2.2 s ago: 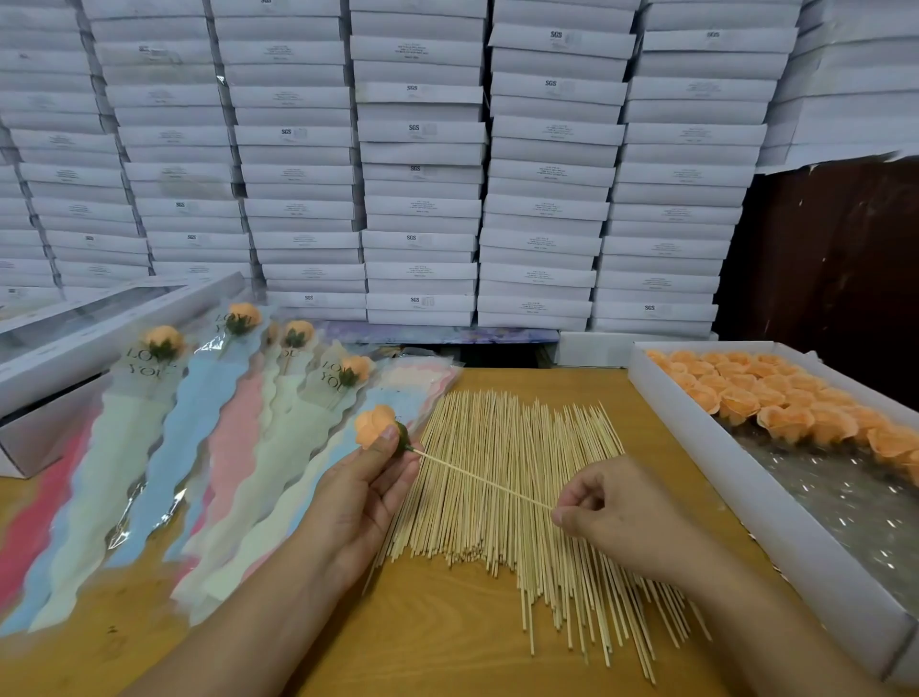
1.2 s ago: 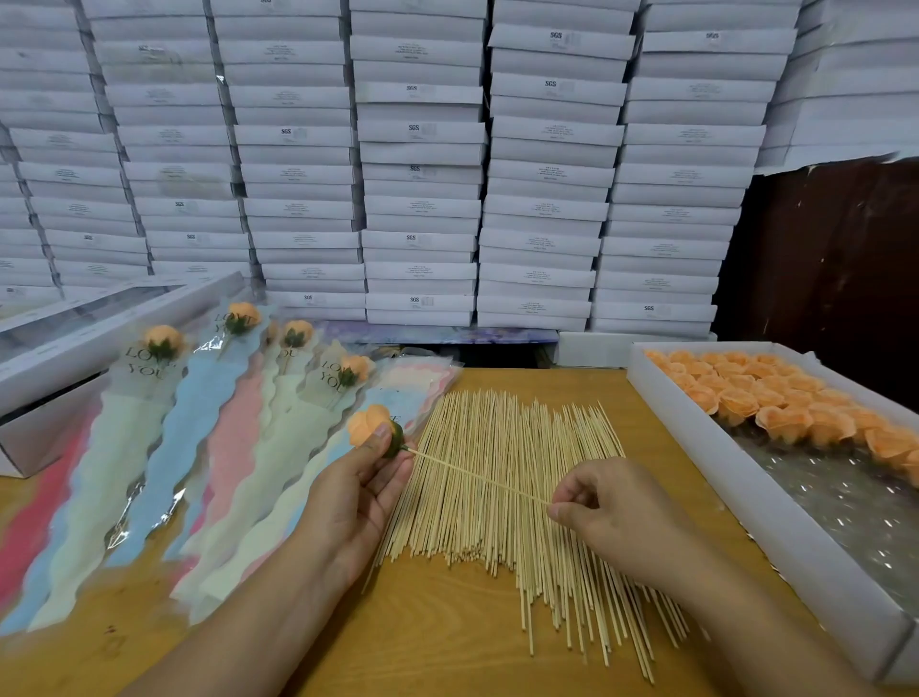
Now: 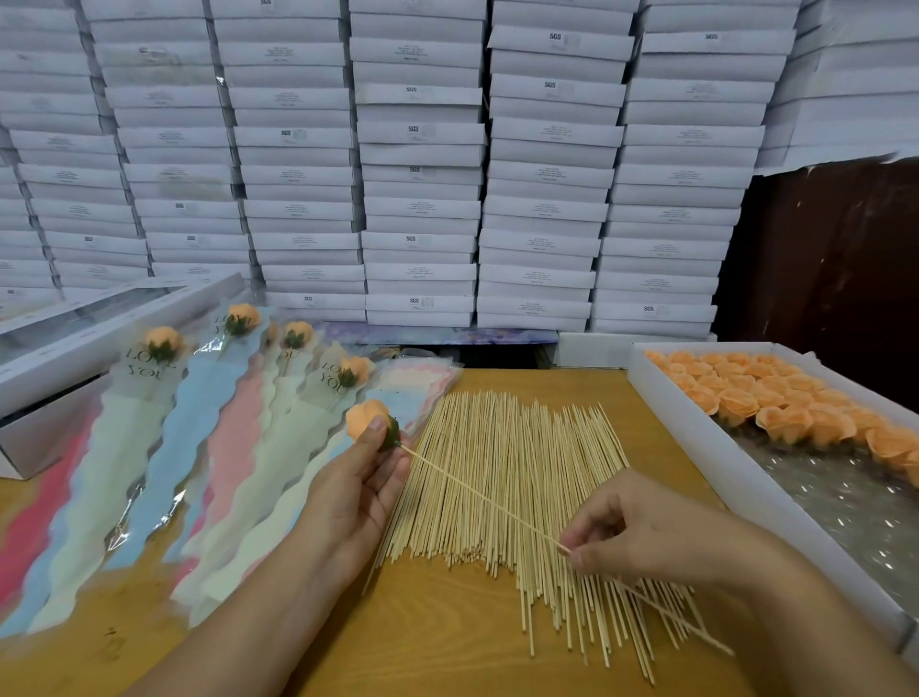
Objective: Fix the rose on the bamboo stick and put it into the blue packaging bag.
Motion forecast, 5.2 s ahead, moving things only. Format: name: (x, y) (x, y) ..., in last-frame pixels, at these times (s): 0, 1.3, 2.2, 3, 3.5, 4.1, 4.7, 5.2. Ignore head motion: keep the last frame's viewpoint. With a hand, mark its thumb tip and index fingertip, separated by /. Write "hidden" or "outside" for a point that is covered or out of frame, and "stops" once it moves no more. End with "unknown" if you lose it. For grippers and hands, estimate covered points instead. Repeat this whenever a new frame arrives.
orange rose head: (372, 424) (539, 293) (552, 283) (554, 284) (552, 286) (551, 286) (533, 299) (544, 309)
bamboo stick: (546, 537) (556, 452) (566, 448) (568, 445) (566, 445) (566, 445) (557, 455) (568, 458)
blue packaging bag: (316, 481) (316, 481) (316, 481) (323, 522) (322, 523) (316, 522) (393, 559) (504, 606)
left hand: (384, 423)/(399, 432) (373, 462)/(361, 482) (382, 481)/(346, 487) (372, 471)/(334, 439) (375, 471)/(330, 450) (353, 467)/(332, 474) (412, 462)/(416, 454) (509, 549)/(516, 538)
right hand: (560, 556)/(558, 560) (545, 493)/(539, 481) (558, 481)/(553, 475) (560, 479)/(553, 474) (558, 478)/(550, 470) (558, 478)/(550, 466) (554, 490)/(540, 477) (563, 483)/(546, 474)

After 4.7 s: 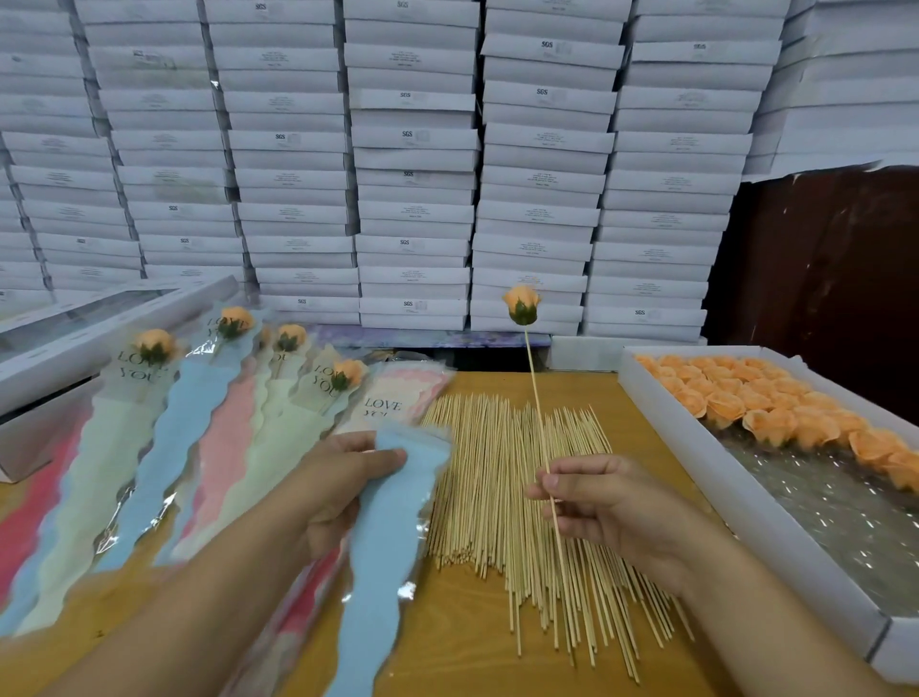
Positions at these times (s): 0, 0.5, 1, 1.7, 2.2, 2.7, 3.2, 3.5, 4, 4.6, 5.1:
orange rose head: (523, 303) (533, 313) (484, 324) (537, 296) (520, 303) (544, 292) (560, 287) (589, 231) (601, 196) (559, 221) (522, 232)
bamboo stick: (546, 457) (556, 460) (536, 477) (560, 452) (549, 459) (563, 450) (570, 444) (574, 387) (571, 356) (543, 381) (513, 402)
blue packaging bag: (382, 560) (490, 606) (494, 597) (501, 607) (493, 613) (477, 616) (468, 618) (467, 618) (467, 619) (474, 619) (484, 618)
left hand: (403, 465)/(407, 457) (498, 551)/(505, 539) (488, 460)/(497, 469) (493, 492)/(505, 493) (488, 474)/(498, 494) (500, 500)/(497, 497) (511, 522)/(491, 489) (510, 527)/(491, 494) (512, 526)/(495, 500) (509, 516)/(492, 496) (496, 483)/(497, 491)
right hand: (542, 491)/(529, 480) (551, 485)/(534, 476) (534, 510)/(523, 503) (555, 477)/(540, 471) (542, 490)/(535, 484) (554, 472)/(544, 470) (560, 457)/(553, 450) (560, 400)/(561, 393) (558, 364)/(561, 360) (531, 396)/(529, 393) (501, 422)/(501, 417)

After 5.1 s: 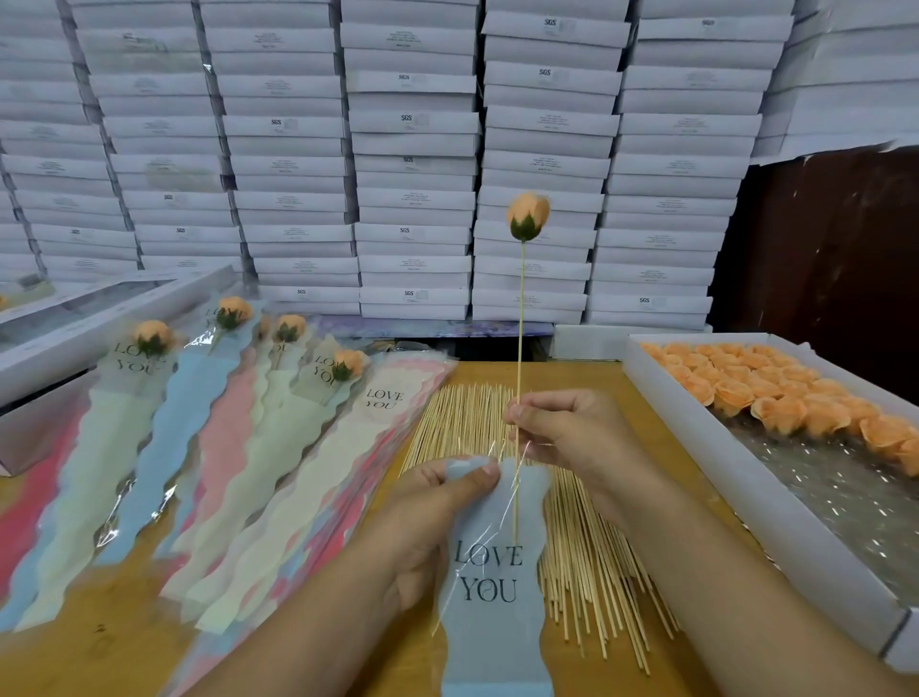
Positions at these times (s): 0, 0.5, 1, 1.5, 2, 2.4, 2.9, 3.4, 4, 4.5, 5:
orange rose head: (527, 216) (526, 245) (533, 241) (506, 299) (541, 313) (515, 372) (516, 382) (518, 401) (505, 446) (502, 452) (505, 472)
bamboo stick: (518, 391) (512, 411) (525, 425) (508, 486) (524, 499) (513, 551) (517, 559) (511, 570) (504, 597) (502, 605) (500, 610)
left hand: (502, 473)/(503, 481) (519, 508)/(507, 482) (532, 521)/(516, 486) (523, 502)/(520, 478) (540, 535)/(525, 502) (533, 524)/(517, 488) (535, 523)/(518, 488) (526, 520)/(523, 499) (520, 517)/(511, 481) (515, 477)/(494, 465) (503, 463)/(490, 460)
right hand: (507, 411)/(506, 407) (502, 415)/(498, 419) (519, 366)/(512, 371) (494, 421)/(488, 428) (528, 359)/(525, 366) (504, 426)/(499, 439) (502, 416)/(499, 428) (516, 400)/(519, 392) (503, 428)/(496, 413) (505, 433)/(497, 426) (506, 415)/(489, 405)

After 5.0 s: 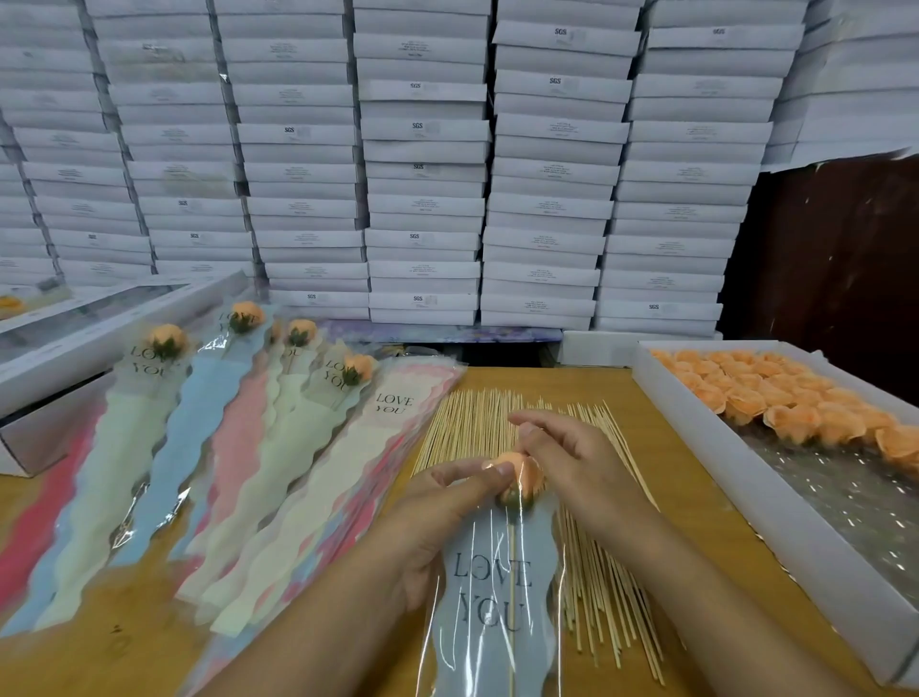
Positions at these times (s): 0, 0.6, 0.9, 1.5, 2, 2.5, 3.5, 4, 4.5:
orange rose head: (517, 479) (510, 509) (509, 520) (505, 544) (486, 503) (513, 452) (528, 379) (600, 351) (565, 338)
bamboo stick: (513, 618) (504, 629) (497, 636) (485, 645) (502, 620) (523, 564) (529, 461) (578, 425) (554, 424)
blue packaging bag: (491, 621) (490, 622) (483, 622) (472, 625) (488, 605) (511, 589) (513, 530) (540, 498) (529, 486)
left hand: (515, 470)/(501, 467) (516, 477)/(497, 466) (513, 479)/(493, 471) (506, 469)/(497, 465) (469, 438)/(486, 451) (482, 435)/(497, 449) (541, 515)/(538, 510) (555, 553)/(556, 548) (547, 532)/(543, 526)
right hand: (518, 422)/(501, 411) (514, 419)/(491, 412) (533, 402)/(492, 413) (508, 429)/(482, 436) (493, 492)/(490, 495) (499, 499)/(497, 501) (524, 477)/(514, 476) (566, 441)/(560, 441) (538, 461)/(531, 462)

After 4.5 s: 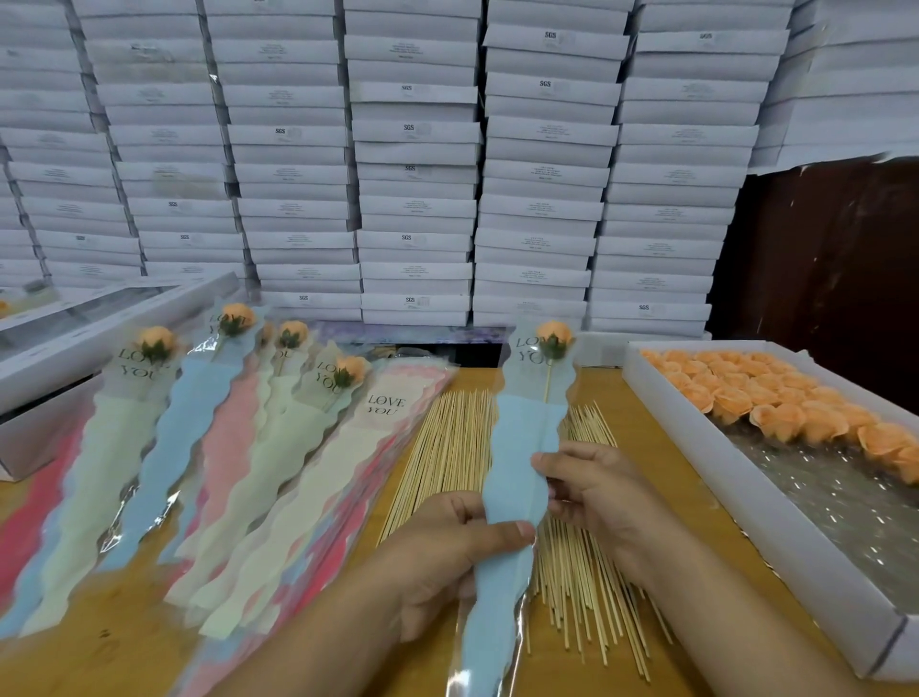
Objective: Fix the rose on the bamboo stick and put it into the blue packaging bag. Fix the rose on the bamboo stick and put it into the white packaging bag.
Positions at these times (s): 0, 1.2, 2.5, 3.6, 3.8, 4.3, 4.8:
orange rose head: (553, 339) (300, 257) (288, 333) stops
bamboo stick: (543, 424) (290, 332) hidden hidden hidden hidden hidden
blue packaging bag: (517, 486) (273, 390) (191, 441) stops
left hand: (536, 531)/(532, 525) (289, 426)/(280, 421) (322, 425)/(311, 411) (505, 519)/(491, 475) stops
right hand: (528, 461)/(521, 462) (574, 432)/(548, 439) (575, 436)/(549, 440) (572, 441)/(551, 444) (568, 441)/(548, 446) (619, 436)/(599, 428) unknown

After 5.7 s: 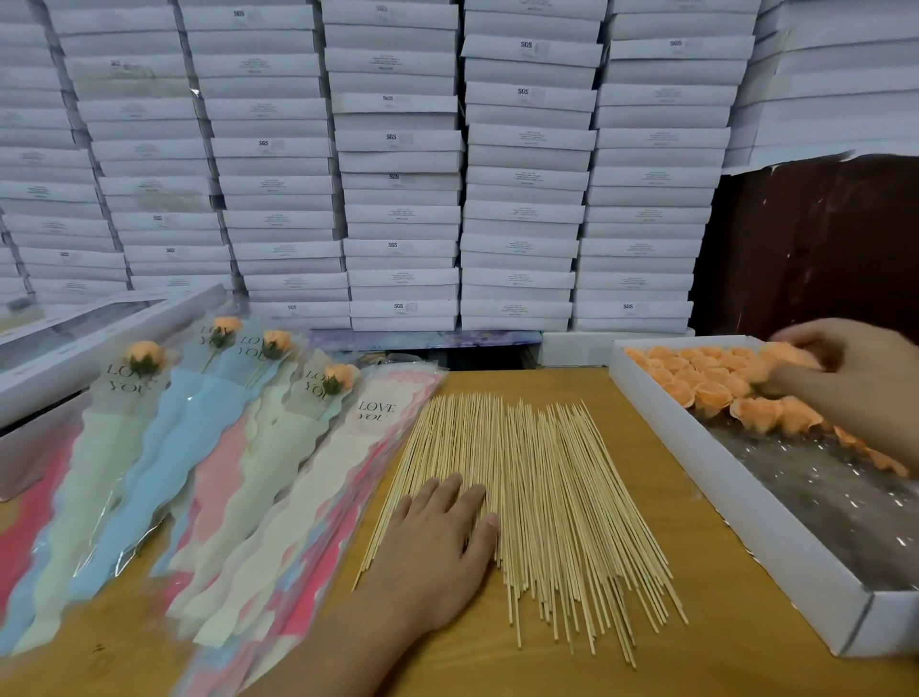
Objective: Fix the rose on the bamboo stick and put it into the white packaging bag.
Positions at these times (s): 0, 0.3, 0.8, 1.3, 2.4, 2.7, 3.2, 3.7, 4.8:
orange rose head: hidden (545, 454) (494, 492) (476, 472) (440, 451) (418, 445) (394, 441) stops
bamboo stick: hidden hidden hidden hidden (608, 536) (592, 517) (562, 490) stops

